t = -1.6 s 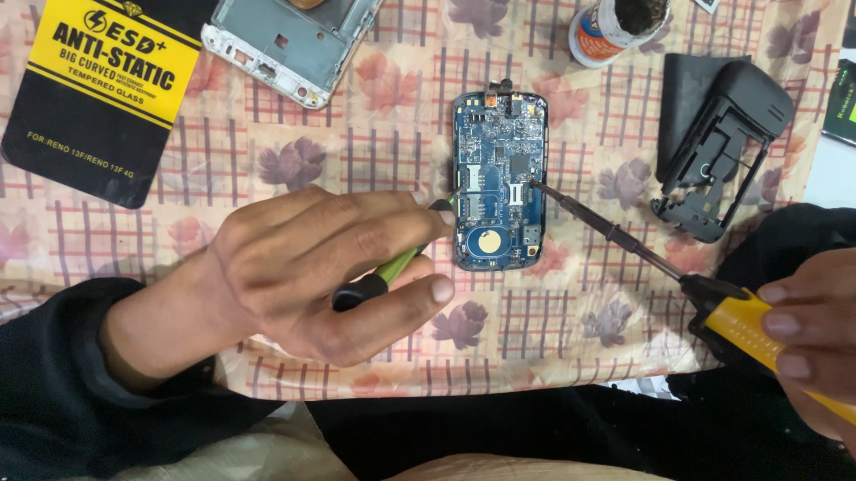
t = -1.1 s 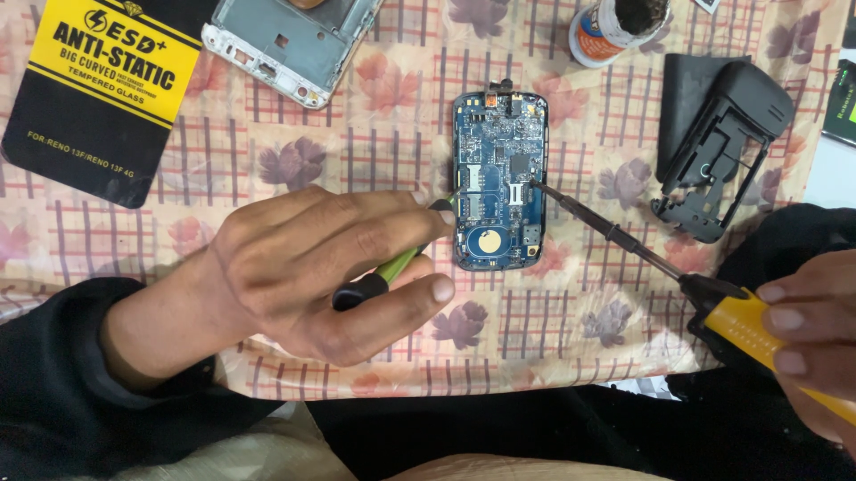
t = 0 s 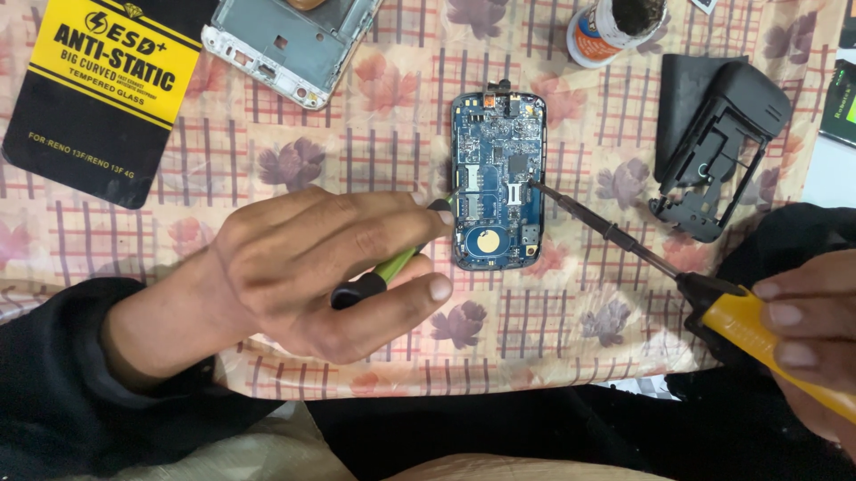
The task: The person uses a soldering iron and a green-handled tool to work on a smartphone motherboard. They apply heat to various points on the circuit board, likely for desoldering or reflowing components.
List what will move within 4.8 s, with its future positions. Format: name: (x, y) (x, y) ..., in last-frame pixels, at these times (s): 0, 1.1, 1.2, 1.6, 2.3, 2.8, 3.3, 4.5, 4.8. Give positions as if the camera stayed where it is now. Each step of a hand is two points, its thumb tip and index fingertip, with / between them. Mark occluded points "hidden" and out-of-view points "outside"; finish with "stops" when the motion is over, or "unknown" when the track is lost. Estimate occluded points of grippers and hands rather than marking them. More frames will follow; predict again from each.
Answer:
yellow-handled soldering iron: (729, 315) (734, 316) (733, 315) (734, 318) (739, 314) (737, 315) (730, 320) (749, 320) (838, 260)
right hand: (714, 375)/(775, 347) (751, 384)/(784, 346) (737, 365)/(785, 344) (745, 391)/(786, 352) (751, 374)/(790, 352) (743, 371)/(788, 346) (732, 381)/(785, 361) (753, 376)/(798, 344) (777, 325)/(836, 289)

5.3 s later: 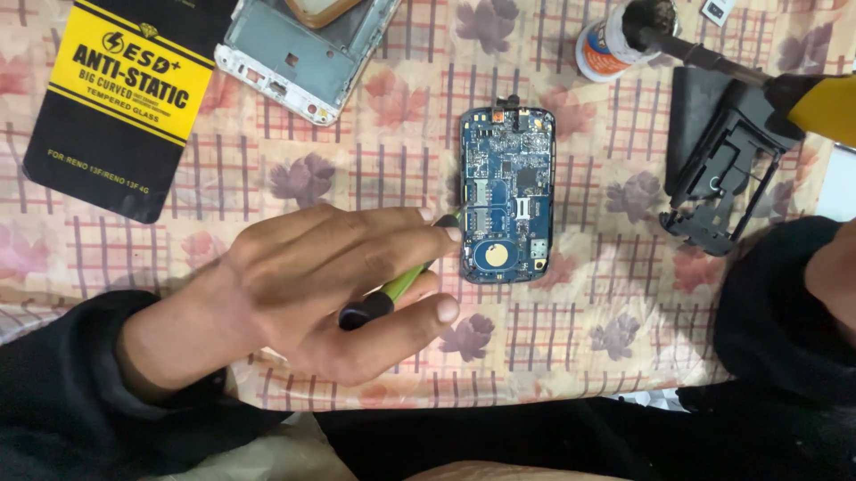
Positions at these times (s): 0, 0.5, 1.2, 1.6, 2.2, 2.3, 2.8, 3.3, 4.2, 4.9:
yellow-handled soldering iron: (819, 104) (850, 135) (820, 279) (754, 246) (738, 247) (737, 249) (715, 273) (683, 303) (650, 331) (618, 347)
left hand: (445, 292)/(436, 282) (428, 283)/(430, 282) (437, 287)/(433, 285) (434, 289)/(434, 290) (441, 288)/(423, 283) (441, 287)/(427, 282) (443, 275)/(444, 282) (428, 279)/(432, 288) (443, 284)/(431, 286) (447, 283)/(442, 284)
right hand: (802, 267)/(847, 231) (828, 261)/(850, 232) (840, 309)/(829, 287) (855, 311)/(812, 286) (839, 317)/(799, 284) (814, 306)/(789, 282) (768, 377)/(759, 334) (783, 453)/(766, 382) (688, 455)/(727, 424) (636, 434)/(643, 384)

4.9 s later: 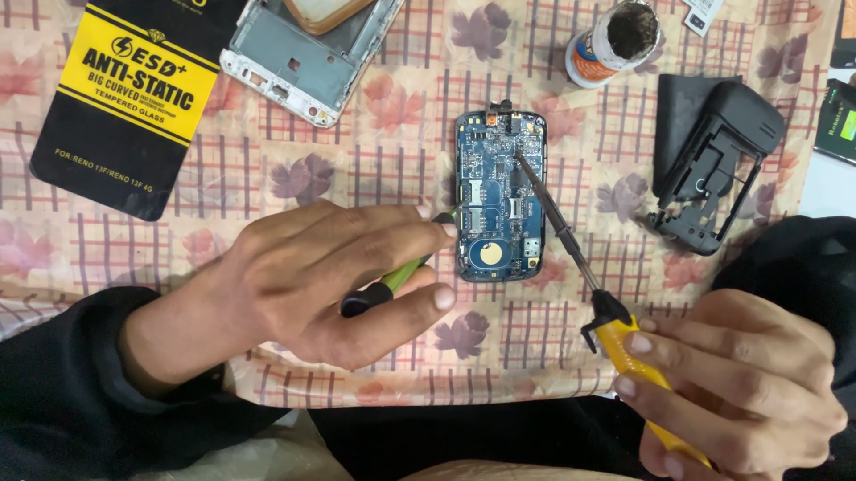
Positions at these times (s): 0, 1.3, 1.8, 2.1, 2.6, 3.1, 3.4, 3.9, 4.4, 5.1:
yellow-handled soldering iron: (618, 339) (704, 297) (687, 301) (684, 304) (684, 303) (692, 304) (689, 301) stops
left hand: (452, 275)/(448, 274) (447, 261)/(447, 278) (441, 274)/(454, 281) (442, 278)/(444, 285) stops
right hand: (636, 423)/(643, 375) (743, 430)/(775, 390) (787, 458)/(742, 370) (753, 445)/(764, 387) (733, 450)/(734, 374) (724, 407)/(742, 360) (742, 416)/(758, 361) (715, 372)/(739, 342) (733, 404)/(789, 385) (725, 400)/(797, 393)

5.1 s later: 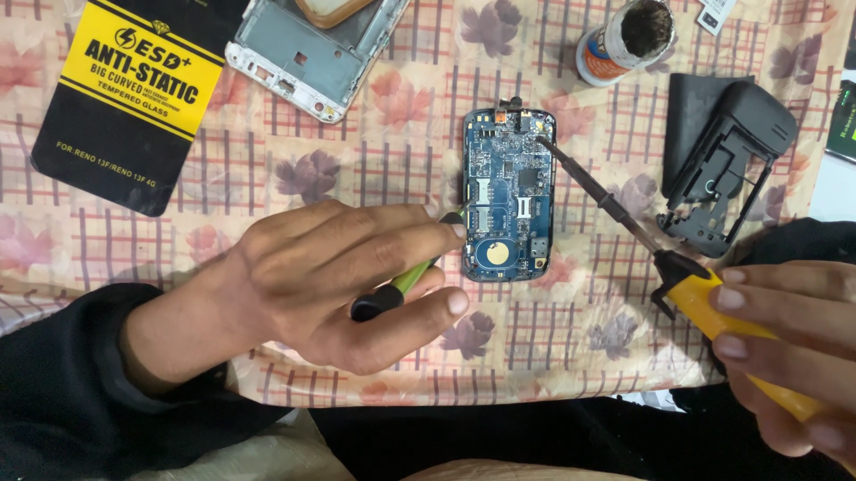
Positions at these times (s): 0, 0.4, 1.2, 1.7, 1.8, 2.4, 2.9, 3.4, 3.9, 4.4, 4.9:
yellow-handled soldering iron: (693, 295) (692, 292) (695, 292) (695, 291) (693, 291) (690, 291) (690, 288) (699, 288) outside (825, 100) (819, 78)
left hand: (445, 279)/(448, 289) (447, 271)/(453, 284) (449, 271)/(448, 287) (458, 274)/(449, 292) (450, 268)/(454, 290) (451, 268)/(446, 289) (446, 277)/(453, 287) (448, 275)/(460, 282) (452, 269)/(458, 277) (470, 274)/(471, 282) (449, 280)/(453, 281)
right hand: (728, 401)/(802, 396) (736, 402)/(787, 387) (748, 421)/(777, 376) (754, 412)/(773, 367) (759, 419)/(769, 369) (762, 407)/(735, 355) (774, 400)/(748, 351) (772, 414)/(763, 357) (818, 327)/(804, 284) (817, 276)/(810, 237) (822, 254)/(824, 213)

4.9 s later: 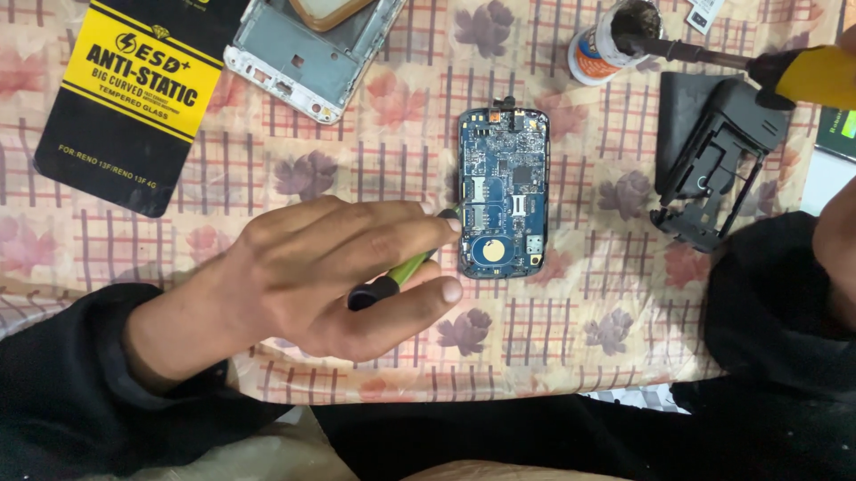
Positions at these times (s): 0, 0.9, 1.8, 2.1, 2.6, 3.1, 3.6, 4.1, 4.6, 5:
yellow-handled soldering iron: (807, 76) (782, 218) (727, 226) (726, 223) (722, 224) (721, 224) (715, 223) (716, 228) (711, 227) (699, 224)
left hand: (447, 277)/(450, 276) (443, 282)/(444, 277) (446, 279)/(446, 280) (445, 276)/(447, 282) (443, 277)/(453, 275) (445, 265)/(464, 277) (446, 263)/(472, 276) (451, 267)/(465, 274) (449, 279)/(454, 277) (450, 279)/(456, 277)
right hand: (815, 248)/(816, 207) (800, 262)/(816, 217) (738, 306)/(778, 255) (743, 301)/(784, 254) (737, 294)/(782, 265) (738, 290)/(782, 256) (747, 270)/(776, 253) (780, 288)/(786, 246) (759, 275)/(759, 260) (761, 258)/(764, 246)

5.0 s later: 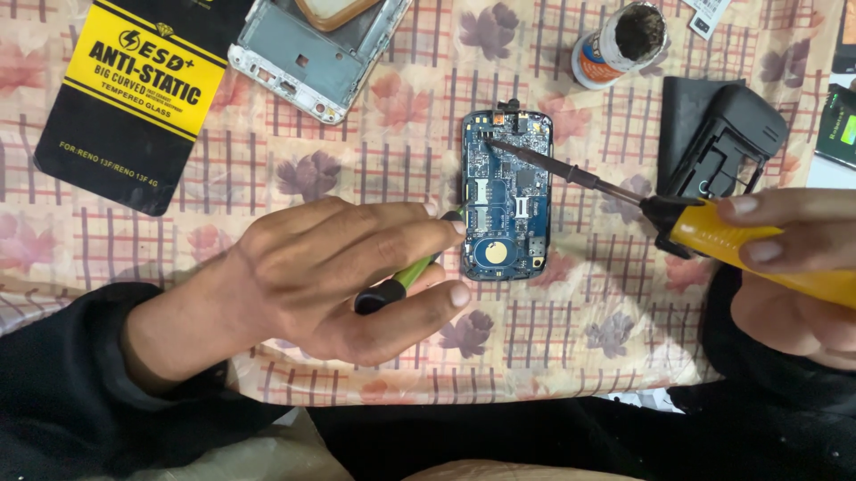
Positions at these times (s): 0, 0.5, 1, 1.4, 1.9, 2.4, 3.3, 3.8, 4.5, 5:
yellow-handled soldering iron: (700, 227) (678, 254) (644, 262) (677, 299) outside (795, 166) (763, 97) (838, 122) (799, 226) (794, 230)
green and black screwdriver: (408, 273) (407, 274) (399, 265) (393, 252) (405, 260) (398, 256) (402, 258) (396, 258) (405, 267) (405, 267)
left hand: (455, 278)/(462, 277) (443, 282)/(445, 280) (417, 277)/(421, 266) (421, 263)/(404, 249) (423, 271)/(416, 250) (419, 263)/(407, 250) (423, 264)/(416, 252) (423, 264)/(402, 251) (430, 261)/(425, 273) (434, 256)/(422, 274)
right hand: (761, 261)/(765, 250) (745, 320)/(784, 300) (701, 320)/(762, 303) (733, 358)/(802, 359) outside outside (854, 81)/outside outside outside outside

